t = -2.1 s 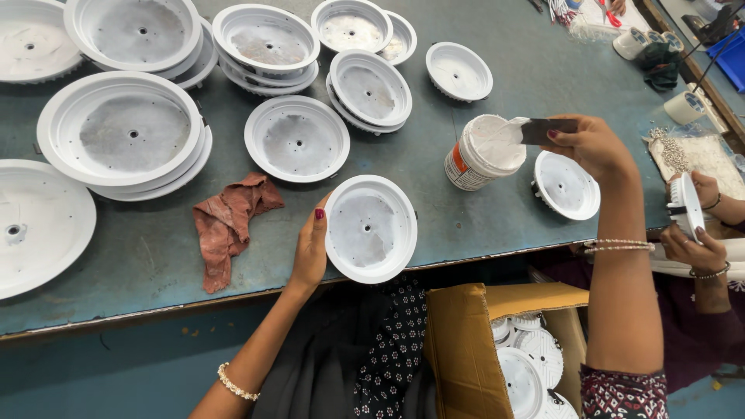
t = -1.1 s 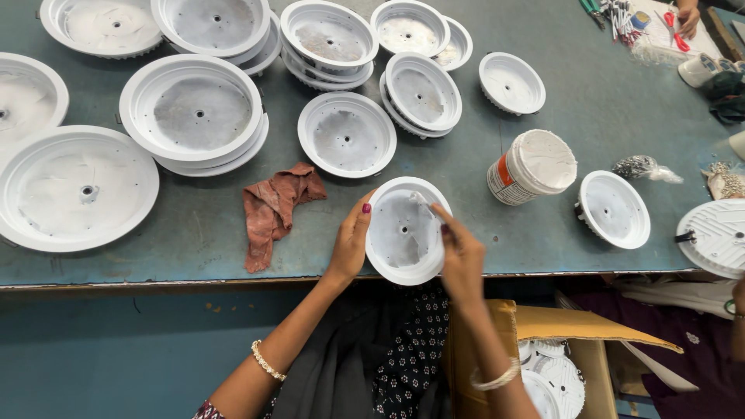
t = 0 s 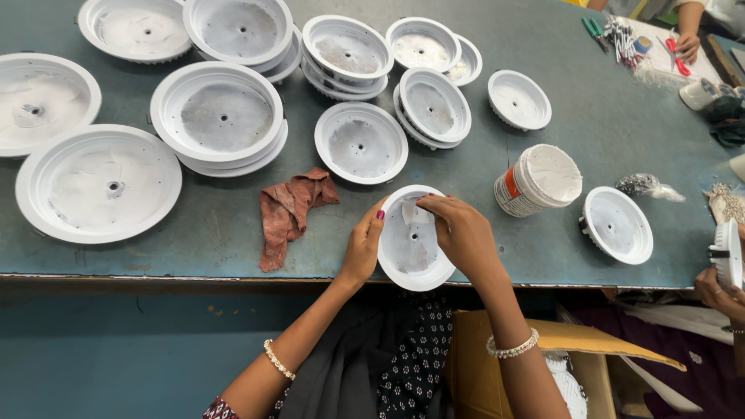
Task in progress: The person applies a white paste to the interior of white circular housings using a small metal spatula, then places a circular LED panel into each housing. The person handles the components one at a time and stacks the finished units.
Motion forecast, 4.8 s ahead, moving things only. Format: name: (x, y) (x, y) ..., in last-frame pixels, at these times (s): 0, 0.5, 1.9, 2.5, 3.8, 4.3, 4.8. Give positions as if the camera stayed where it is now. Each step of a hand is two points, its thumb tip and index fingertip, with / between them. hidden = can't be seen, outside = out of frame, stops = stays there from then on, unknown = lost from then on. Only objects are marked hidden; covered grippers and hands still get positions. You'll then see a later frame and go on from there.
small metal spatula: (414, 209) (413, 220) (433, 225) (397, 219) (404, 247) (408, 270) (415, 272)
right hand: (435, 213)/(418, 200) (436, 233)/(414, 224) (443, 233)/(438, 220) (415, 232)/(398, 222) (414, 258)/(411, 248) (411, 279)/(403, 264) (424, 284)/(415, 267)

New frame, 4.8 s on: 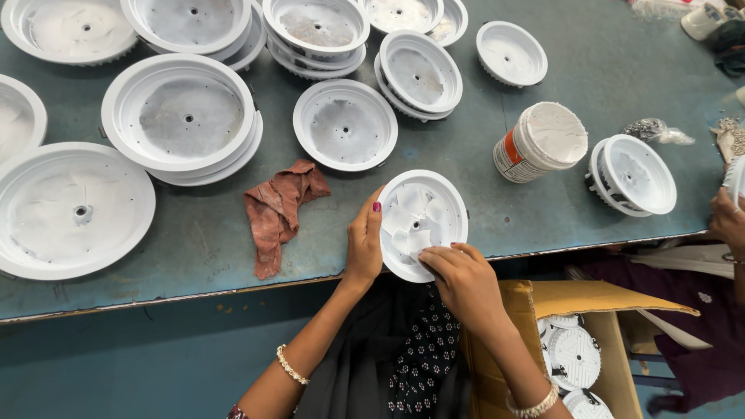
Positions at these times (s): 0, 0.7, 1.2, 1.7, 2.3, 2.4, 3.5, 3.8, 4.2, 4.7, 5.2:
small metal spatula: (424, 258) (440, 251) (415, 236) (415, 254) (433, 260) (435, 262) (427, 248) (431, 201) (412, 212) (398, 211) (458, 198)
right hand: (434, 270)/(423, 254) (450, 260)/(438, 247) (421, 246)/(406, 231) (428, 262)/(406, 249) (445, 268)/(427, 256) (448, 265)/(430, 255) (447, 250)/(430, 242) (441, 207)/(430, 197) (425, 214)/(411, 206) (416, 222)/(398, 211) (460, 199)/(452, 189)

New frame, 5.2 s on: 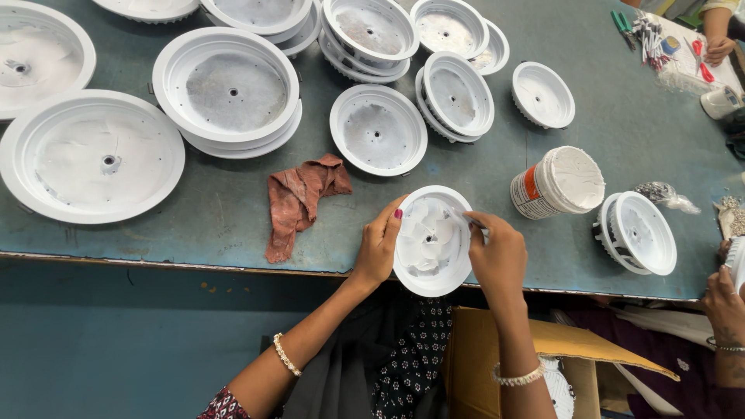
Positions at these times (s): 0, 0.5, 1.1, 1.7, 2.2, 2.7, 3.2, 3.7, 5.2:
white circular housing: (432, 240) (433, 239) (434, 240) (423, 226) (427, 239) (428, 263) (428, 276) (431, 277) (436, 282)
small metal spatula: (471, 222) (444, 233) (463, 248) (470, 251) (478, 253) (478, 260) (454, 258) (456, 256) (469, 274)
left hand: (398, 213)/(410, 199) (398, 212)/(409, 198) (398, 212)/(409, 198) (394, 236)/(390, 212) (410, 194)/(420, 200) (415, 240)/(408, 220) (415, 267)/(405, 243) (418, 258)/(406, 244) (424, 266)/(409, 255)
right hand: (474, 224)/(467, 213) (462, 239)/(452, 228) (469, 252)/(460, 239) (466, 255)/(467, 241) (477, 258)/(477, 243) (472, 263)/(474, 250) (455, 261)/(455, 247) (457, 261)/(455, 247) (463, 275)/(466, 263)

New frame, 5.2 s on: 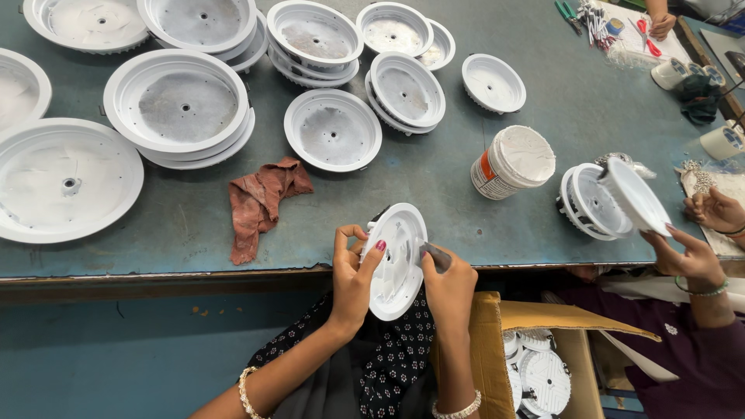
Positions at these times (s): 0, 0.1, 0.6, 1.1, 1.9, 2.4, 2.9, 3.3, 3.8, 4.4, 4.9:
white circular housing: (395, 261) (396, 261) (396, 260) (392, 259) (390, 255) (389, 254) (382, 231) stops
small metal spatula: (432, 253) (429, 250) (448, 272) (434, 256) (389, 257) (401, 279) (464, 240) (473, 226) (469, 225) (462, 224) (455, 223)
left hand: (381, 247)/(367, 238) (382, 248)/(368, 239) (380, 245)/(367, 238) (374, 241)/(362, 236) (367, 233)/(356, 231) (364, 229)/(356, 228) (351, 183)/(360, 190) (349, 176)/(370, 184) stops
right hand: (426, 254)/(429, 243) (422, 250)/(425, 241) (440, 268)/(443, 257) (424, 254)/(429, 243) (393, 268)/(387, 251) (402, 284)/(393, 266) (466, 242)/(467, 231) (476, 228)/(478, 218) (470, 227)/(471, 216) (464, 226)/(463, 218) (458, 227)/(458, 219)

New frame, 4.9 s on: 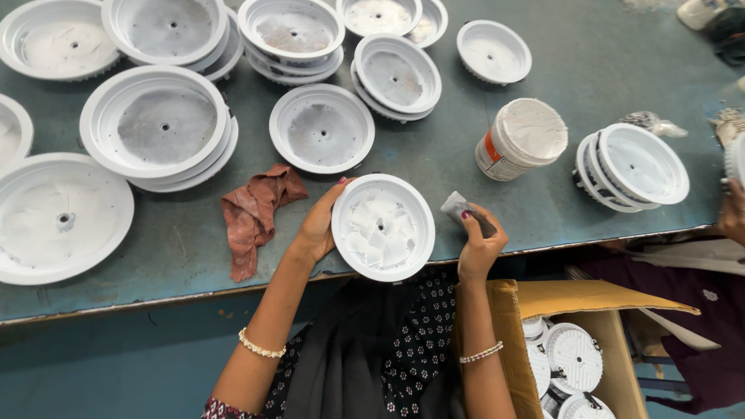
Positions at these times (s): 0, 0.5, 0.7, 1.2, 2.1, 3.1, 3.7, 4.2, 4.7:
white circular housing: (383, 227) (370, 228) (365, 228) (364, 228) (377, 226) stops
small metal spatula: (464, 213) (455, 213) (452, 214) (452, 217) (488, 213) (219, 217) hidden hidden hidden
stack of round LED panels: hidden hidden hidden hidden (575, 50) (575, 50) (556, 41) (568, 33) (628, 116)
left hand: (344, 180)/(368, 182) (334, 187)/(354, 184) (330, 186)/(351, 184) (330, 187)/(350, 183) (484, 240)/(480, 230) (277, 178)/(271, 183) unknown
right hand: (467, 217)/(467, 208) (456, 217)/(454, 210) (452, 217)/(450, 209) (450, 220)/(449, 210) (507, 223)/(495, 211) (559, 96)/(576, 92) (541, 38)/(596, 47) (558, 42)/(591, 48) (629, 109)/(668, 81)

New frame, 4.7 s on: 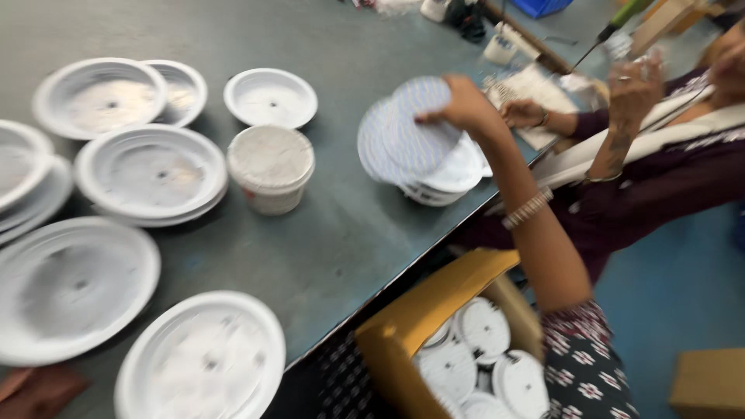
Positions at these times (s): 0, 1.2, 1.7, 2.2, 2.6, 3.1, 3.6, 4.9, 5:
small metal spatula: hidden outside outside outside (259, 382) (389, 276) (409, 237) (274, 135) (274, 131)
stack of white circular housings: (448, 172) (442, 189) (532, 383) (514, 404) outside outside outside hidden hidden
stack of round LED panels: (407, 134) (287, 286) stops
round LED panel: hidden (307, 280) (307, 280) (307, 280) (307, 280) (316, 260) (306, 234) (165, 205) (170, 202)
left hand: (39, 334)/(37, 341) outside outside unknown
right hand: (411, 120)/(429, 85) (459, 204)/(444, 194) (556, 401)/(538, 381) (519, 415)/(511, 393) (518, 348)/(517, 326) (397, 283)/(384, 262) (411, 238)/(411, 225) (271, 132)/(267, 122) (277, 132)/(271, 117)

